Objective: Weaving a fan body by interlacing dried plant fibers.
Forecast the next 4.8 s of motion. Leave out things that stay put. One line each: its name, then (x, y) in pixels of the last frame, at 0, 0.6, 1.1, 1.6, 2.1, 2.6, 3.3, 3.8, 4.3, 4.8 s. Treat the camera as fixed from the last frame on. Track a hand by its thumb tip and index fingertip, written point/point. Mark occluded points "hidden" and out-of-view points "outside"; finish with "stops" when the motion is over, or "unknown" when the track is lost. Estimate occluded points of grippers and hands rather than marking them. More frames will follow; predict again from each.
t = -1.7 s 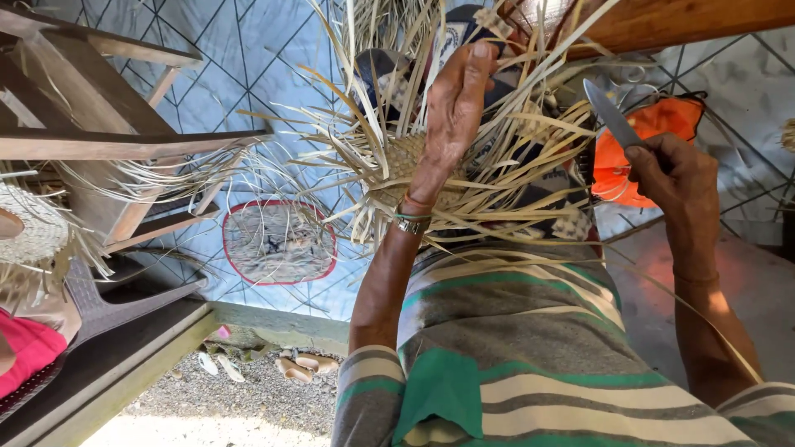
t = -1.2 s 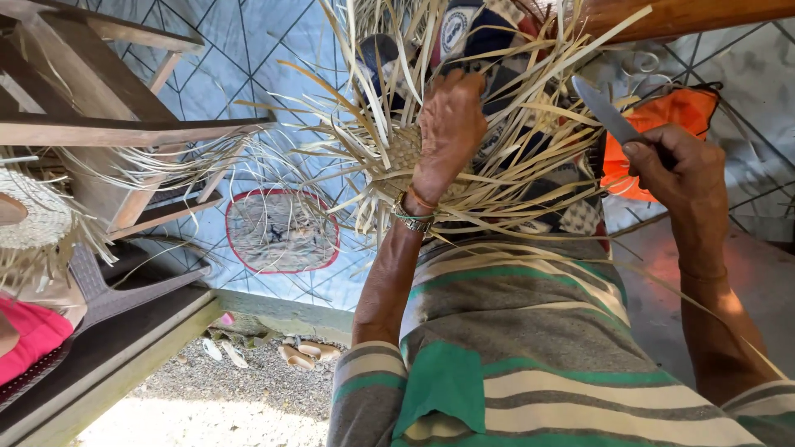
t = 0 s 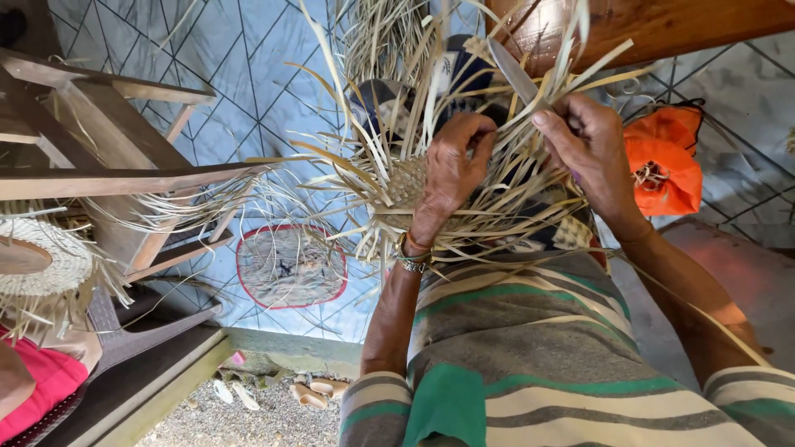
partly woven fan body with loose fibers: (416, 186) (416, 186) (416, 186) (416, 186) (416, 186) (416, 186) (416, 186) (432, 204) (412, 187) (428, 193)
knife with purple handle: (529, 94) (505, 121) (514, 158) (503, 242) outside (587, 54) hidden hidden hidden hidden
single dried fiber strip: hidden (523, 81) (531, 104) (522, 116) (363, 115) (396, 174) (358, 245) hidden hidden hidden
left hand: (491, 132)/(495, 131) (485, 146)/(492, 146) (487, 148)/(502, 147) (513, 156)/(531, 159) (374, 192)/(401, 189) (382, 225)/(410, 225) (288, 260)/(315, 245) (381, 258)/(379, 236) (356, 210)/(353, 213) (365, 221)/(370, 226)
right hand: (537, 116)/(542, 131) (503, 141)/(500, 153) (516, 173)/(519, 195) (515, 250)/(517, 239) outside (426, 114)/(413, 88) (401, 143)/(404, 148) (370, 209)/(381, 207) (383, 203)/(376, 200) (413, 223)/(390, 204)

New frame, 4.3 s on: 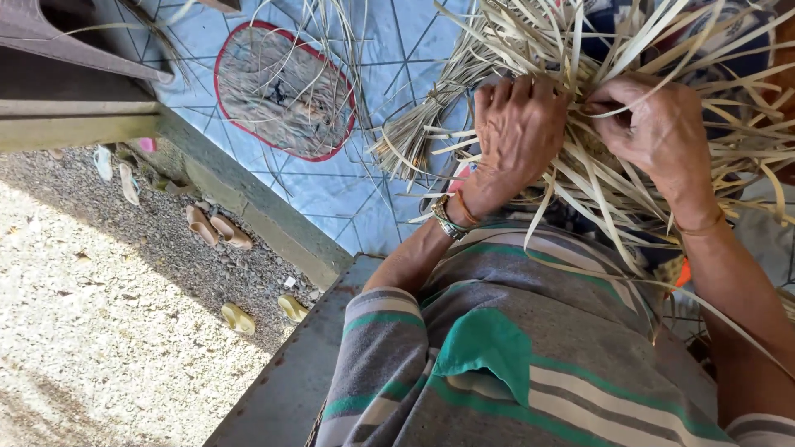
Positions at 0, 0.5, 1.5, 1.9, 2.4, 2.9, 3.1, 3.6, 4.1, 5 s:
partly woven fan body with loose fibers: (581, 114) (584, 133) (579, 149) (583, 152) (593, 164) (605, 157) (603, 159) (612, 149) (616, 102) (611, 128)
left hand: (568, 91)/(548, 92) (546, 111)/(550, 120) (553, 131)/(561, 138) (564, 135)/(568, 135) (562, 137)/(588, 130) (558, 159)/(576, 148) (615, 171)/(593, 139) (618, 132)/(603, 144) (608, 89)/(601, 94) (595, 157)/(591, 156)
right hand: (595, 108)/(592, 98) (584, 152)/(599, 115) (572, 150)/(577, 145) (581, 141)/(586, 131) (607, 137)/(630, 127) (600, 158)/(607, 128) (586, 175)/(602, 146) (511, 247)/(525, 210) (580, 263)/(577, 215) (727, 171)/(737, 115)

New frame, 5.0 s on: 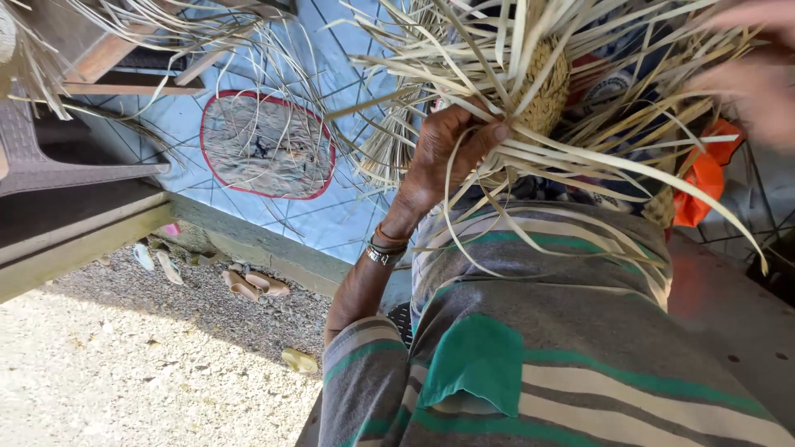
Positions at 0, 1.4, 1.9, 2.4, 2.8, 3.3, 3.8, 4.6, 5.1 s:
partly woven fan body with loose fibers: (537, 87) (518, 95) (514, 97) (497, 91) (497, 93) (486, 95) stops
left hand: (505, 131)/(505, 130) (417, 167)/(384, 122) (456, 121)/(454, 128) (444, 123)/(448, 124) (452, 140)/(448, 126) (444, 133)/(442, 128) (448, 133)/(445, 140) (460, 136)/(458, 122) (454, 133)/(453, 132)
right hand: (630, 105)/(627, 44) (528, 161)/(517, 133) (523, 194)/(538, 147) (467, 104)/(448, 99) (443, 129)/(423, 117) (457, 128)/(444, 129) (467, 144)/(465, 126) (469, 102)/(482, 114) (475, 135)/(484, 122)

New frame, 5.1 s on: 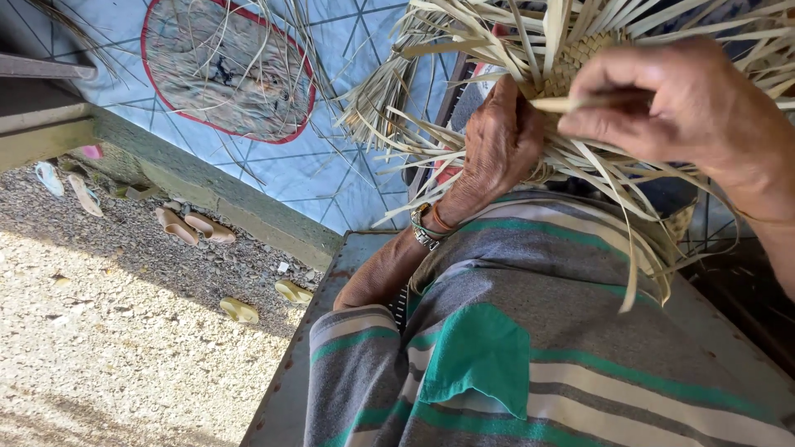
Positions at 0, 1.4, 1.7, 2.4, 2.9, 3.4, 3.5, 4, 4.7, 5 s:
left hand: (522, 112)/(522, 110) (546, 112)/(545, 99) (546, 112)/(543, 102) (544, 97)/(552, 82) (543, 92)/(541, 94) (539, 92)/(546, 82) (539, 85)/(541, 86) (562, 73)/(552, 82) (533, 89)/(520, 103) (512, 98)/(504, 114)
right hand: (564, 122)/(580, 109) (578, 116)/(569, 123) (583, 86)/(583, 105) (564, 86)/(569, 63) (690, 158)/(708, 177) (547, 86)/(561, 77) (549, 86)/(561, 79) (515, 138)/(520, 130) (562, 109)/(555, 95) (557, 99)/(550, 94)

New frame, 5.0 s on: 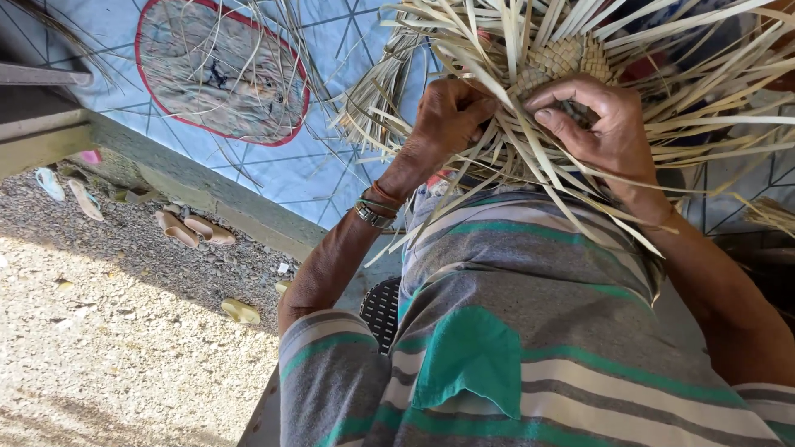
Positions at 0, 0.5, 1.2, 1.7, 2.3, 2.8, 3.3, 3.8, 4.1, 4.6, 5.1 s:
partly woven fan body with loose fibers: (563, 81) (554, 80) (554, 82) (572, 89) (574, 89) (577, 96) (581, 91) (589, 97) (588, 110) (599, 84) (590, 77)
left hand: (497, 106)/(490, 122) (490, 99)/(486, 94) (503, 107)/(507, 109) (508, 117)/(518, 119) (520, 112)/(525, 117) (517, 121)/(530, 117) (518, 112)/(537, 104) (549, 110)/(549, 107) (536, 109)/(543, 108) (542, 97)/(546, 99) (546, 80)/(546, 90)
right hand: (539, 109)/(533, 104) (507, 97)/(499, 74) (514, 112)/(517, 108) (537, 140)/(540, 128) (549, 128)/(546, 129) (559, 103)/(560, 89) (555, 160)/(566, 160) (577, 113)/(567, 120) (593, 87)/(591, 90) (551, 138)/(560, 117) (664, 158)/(665, 152)

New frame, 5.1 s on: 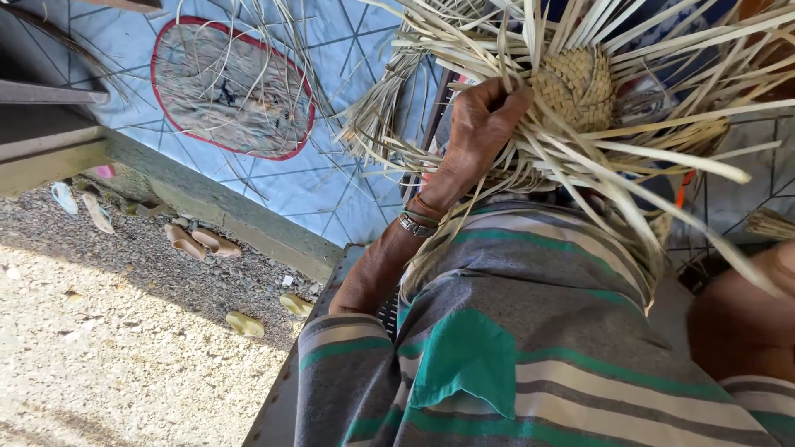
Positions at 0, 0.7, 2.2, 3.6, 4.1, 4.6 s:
partly woven fan body with loose fibers: (570, 89) (568, 90) (544, 94) (554, 105) (573, 104) (578, 118)
left hand: (530, 93)/(531, 102) (519, 81)/(517, 92) (481, 114)/(479, 115) (493, 115)/(493, 119) (521, 125)/(516, 126) (534, 117)/(536, 111)
right hand: (641, 162)/(641, 156) (548, 115)/(558, 110) (502, 125)/(505, 93) (520, 149)/(532, 109) (543, 152)/(540, 153) (585, 92)/(577, 89)

